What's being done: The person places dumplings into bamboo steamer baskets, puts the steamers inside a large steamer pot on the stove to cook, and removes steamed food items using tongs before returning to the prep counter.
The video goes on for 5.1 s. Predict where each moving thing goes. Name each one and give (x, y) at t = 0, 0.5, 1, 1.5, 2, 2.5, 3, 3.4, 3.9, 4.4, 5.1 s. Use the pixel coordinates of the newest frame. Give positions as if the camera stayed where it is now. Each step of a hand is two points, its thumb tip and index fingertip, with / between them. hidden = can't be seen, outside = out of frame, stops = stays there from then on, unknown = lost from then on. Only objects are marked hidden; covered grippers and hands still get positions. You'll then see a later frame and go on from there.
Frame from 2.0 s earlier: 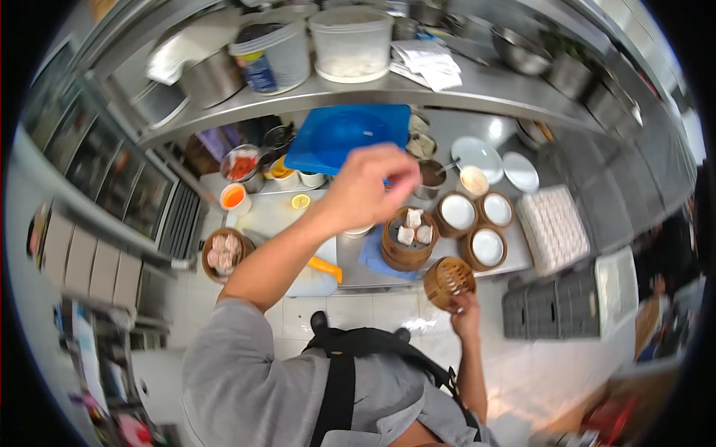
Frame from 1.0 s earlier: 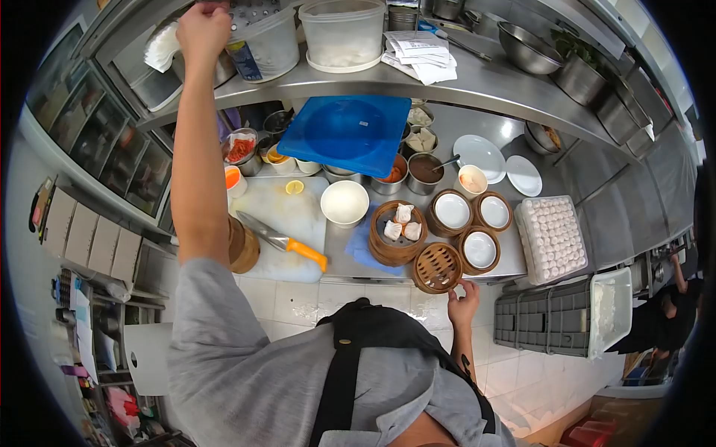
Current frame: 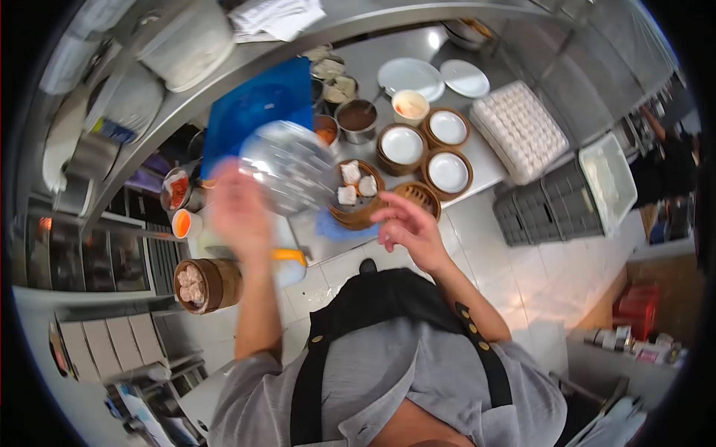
bunch of perforated steamer liners: (289, 168) (235, 153) (133, 121) (78, 107) (83, 98) hidden hidden hidden hidden hidden hidden
carrot slices: hidden hidden hidden hidden hidden hidden hidden hidden (359, 156) (408, 202) (408, 205)
left hand: (247, 174)/(230, 159) (222, 189)/(210, 184) (75, 117)/(72, 101) (57, 123)/(48, 132) (77, 118)/(72, 121) (283, 244)/(283, 240) (319, 254)/(317, 252) (335, 250)/(331, 247) (374, 198)/(371, 198) (408, 213)/(404, 208) (411, 211)/(406, 205)
right hand: (386, 227)/(383, 204) (427, 211)/(438, 205) (436, 206)/(444, 196) (484, 178)/(490, 171) (420, 124)/(417, 116) (317, 139)/(310, 137) (301, 147)/(292, 137) (307, 142)/(301, 135) (366, 152)/(363, 146) (411, 200)/(409, 199) (413, 198)/(409, 195)

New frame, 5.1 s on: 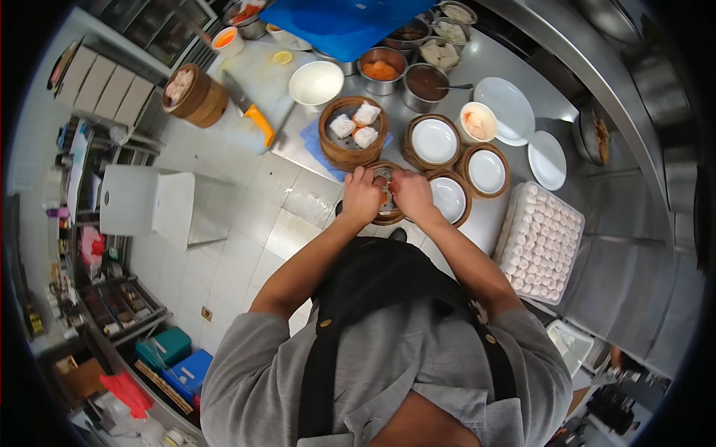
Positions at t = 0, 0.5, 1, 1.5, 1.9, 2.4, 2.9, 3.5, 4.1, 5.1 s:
white dumpling: hidden hidden hidden hidden hidden hidden (545, 273) (395, 198) (462, 217) hidden
white dumpling: hidden hidden hidden hidden hidden hidden (552, 270) (401, 187) (466, 227) hidden
left hand: (379, 192)/(381, 184) (476, 250)/(481, 243) (518, 290)/(525, 283) (513, 288)/(512, 279) (517, 290)/(515, 283) (518, 298)/(519, 289) (528, 272)/(530, 256) (389, 194)/(375, 188) (501, 271)/(497, 267) (504, 261)/(504, 261)
right hand: (394, 186)/(394, 180) (544, 246)/(549, 235) (533, 295)/(537, 293) (525, 296)/(529, 292) (526, 299)/(531, 295) (529, 298)/(538, 291) (542, 268)/(550, 259) (396, 190)/(395, 174) (537, 248)/(534, 251) (545, 302)/(536, 298)

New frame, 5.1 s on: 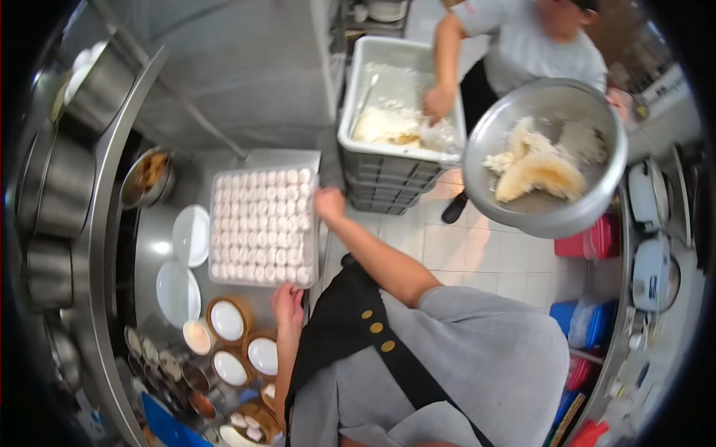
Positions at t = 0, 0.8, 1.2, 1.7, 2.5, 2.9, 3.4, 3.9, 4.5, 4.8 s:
clear plastic tray of dumplings: (263, 226) (262, 231) (258, 227) (256, 228) (248, 221) (247, 220) (248, 221) (249, 221) (257, 224) (260, 227)
white dumpling: hidden hidden hidden hidden hidden hidden hidden hidden (318, 209) (332, 196)
left hand: (289, 282)/(290, 281) (283, 285)/(283, 286) (287, 282)/(287, 283) (273, 280)/(272, 278) (249, 286)/(245, 267) (244, 287)/(244, 266) (240, 283)/(241, 261) (241, 283)/(241, 264) (259, 282)/(258, 259) (289, 279)/(289, 266)
right hand: (317, 187)/(319, 196) (303, 200)/(315, 204) (298, 240)/(305, 243) (295, 217)/(295, 226) (254, 228)/(244, 209) (237, 223)/(229, 206) (230, 234)/(220, 218) (229, 254)/(219, 239) (320, 216)/(320, 200) (337, 198)/(332, 187)

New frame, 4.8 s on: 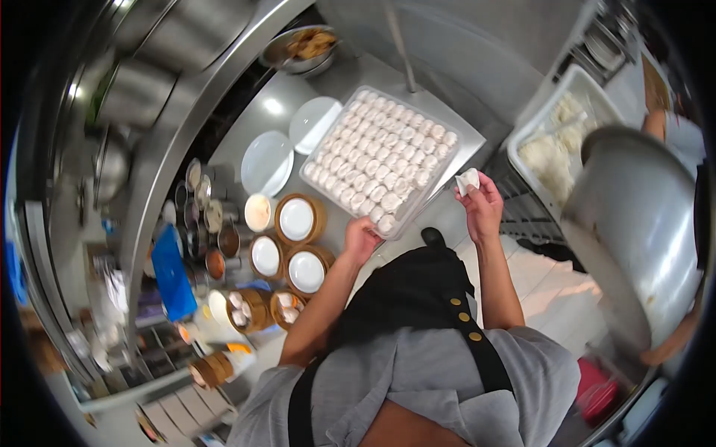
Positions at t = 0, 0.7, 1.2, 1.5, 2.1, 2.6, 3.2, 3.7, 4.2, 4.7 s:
bamboo steamer basket: (288, 308) (288, 308) (288, 308) (288, 308) (288, 308) (290, 309) (250, 335) (232, 300) (228, 304) (228, 304)
clear plastic tray of dumplings: (380, 159) (353, 162) stops
carrot slices: hidden (268, 319) hidden hidden hidden (286, 309) (251, 307) (226, 305) (218, 312) hidden
white dumpling: (289, 315) (289, 315) (284, 320) (286, 319) (289, 317) (292, 315) (252, 346) (232, 313) stops
white dumpling: hidden hidden hidden (280, 307) hidden hidden hidden (236, 294) (228, 299) (231, 302)
white dumpling: (468, 181) (265, 310) (265, 318) (271, 320) (272, 319) (274, 314) (231, 346) (216, 312) (210, 314) (209, 313)
left hand: (373, 223)/(381, 210) (288, 331)/(271, 340) (284, 325)/(268, 324) (285, 326)/(270, 323) (295, 318)/(275, 320) (285, 327)/(276, 333) (242, 353)/(243, 351) (219, 319)/(222, 320) (215, 320)/(211, 308) (206, 314)/(196, 309)
right hand: (471, 187)/(472, 172) (272, 308)/(261, 304) (273, 318)/(261, 312) (280, 319)/(266, 313) (276, 313)/(267, 313) (279, 309)/(270, 307) (230, 338)/(223, 338) (222, 290)/(221, 282) (226, 313)/(219, 299) (216, 295)/(216, 287)

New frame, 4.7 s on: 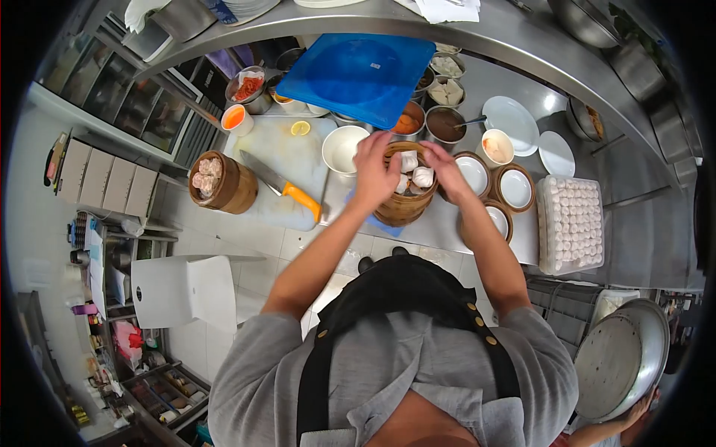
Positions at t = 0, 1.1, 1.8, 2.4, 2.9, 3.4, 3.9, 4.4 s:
bamboo steamer basket: (408, 171) (405, 188) (170, 159) (174, 157) (208, 166) (215, 173) (164, 139) (149, 97)
stacked bamboo steamers with white dumplings: (401, 206) (407, 221) (175, 197) (164, 191) (184, 187) (199, 177) (157, 160) (147, 121)
stacked bamboo steamers with pink dumplings: (222, 182) (222, 182) (222, 182) (210, 203) (221, 195) (230, 187) (183, 174) (164, 137)
white dumpling: (401, 183) (395, 201) (159, 170) (164, 167) (197, 183) (202, 191) hidden hidden
white dumpling: (423, 177) (425, 193) (178, 156) (182, 156) (216, 170) (217, 178) hidden hidden
white dumpling: (408, 161) (405, 177) (158, 153) (162, 149) (202, 154) (209, 160) hidden hidden
left hand: (403, 157)/(392, 135) (356, 191)/(378, 180) (135, 171)/(159, 152) (140, 165)/(164, 155) (165, 155)/(185, 151) (205, 158)/(222, 164) (160, 153)/(171, 152) (142, 128)/(155, 126)
right hand: (423, 154)/(419, 145) (448, 168)/(423, 167) (204, 126)/(196, 127) (199, 138)/(201, 134) (240, 159)/(231, 160) (199, 163)/(200, 157) (167, 140)/(171, 142) (150, 109)/(151, 117)

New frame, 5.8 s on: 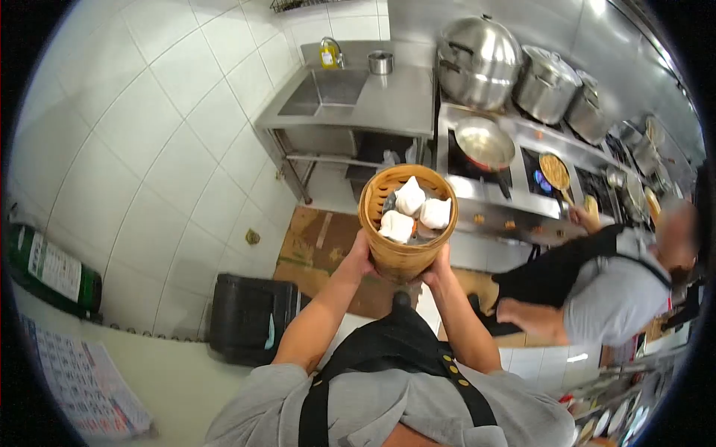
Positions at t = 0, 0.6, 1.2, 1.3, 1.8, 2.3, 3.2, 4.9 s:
bamboo steamer basket: (408, 209) (404, 72) (414, 68) (417, 71) (403, 51) (406, 56) (454, 42) (464, 59)
stacked bamboo steamers with white dumplings: (404, 253) (397, 97) (399, 81) (402, 85) (401, 91) stops
stacked bamboo steamers with pink dumplings: (402, 272) (387, 109) (384, 84) (387, 87) (389, 64) hidden hidden hidden
white dumpling: (396, 226) (397, 75) (408, 70) (411, 73) (395, 52) (395, 52) (442, 31) hidden
white dumpling: (435, 213) (418, 70) (424, 68) (427, 71) (410, 50) (410, 50) (460, 32) hidden
white dumpling: (409, 197) (406, 64) (418, 64) (421, 67) (405, 49) (405, 49) (456, 28) hidden
domed steel steamer pot lid: (481, 50) (481, 50) (481, 50) (481, 50) (481, 50) (489, 50) (481, 20) hidden
left hand: (376, 216)/(395, 222) (380, 85)/(392, 86) (390, 72)/(399, 85) (393, 75)/(401, 88) (384, 41)/(384, 43) (492, 13)/(488, 9) outside unknown
right hand: (438, 227)/(417, 222) (421, 95)/(401, 98) (418, 77)/(404, 77) (419, 79)/(406, 79) (425, 48)/(427, 51) (418, 43)/(421, 46) (467, 28)/(471, 31) unknown

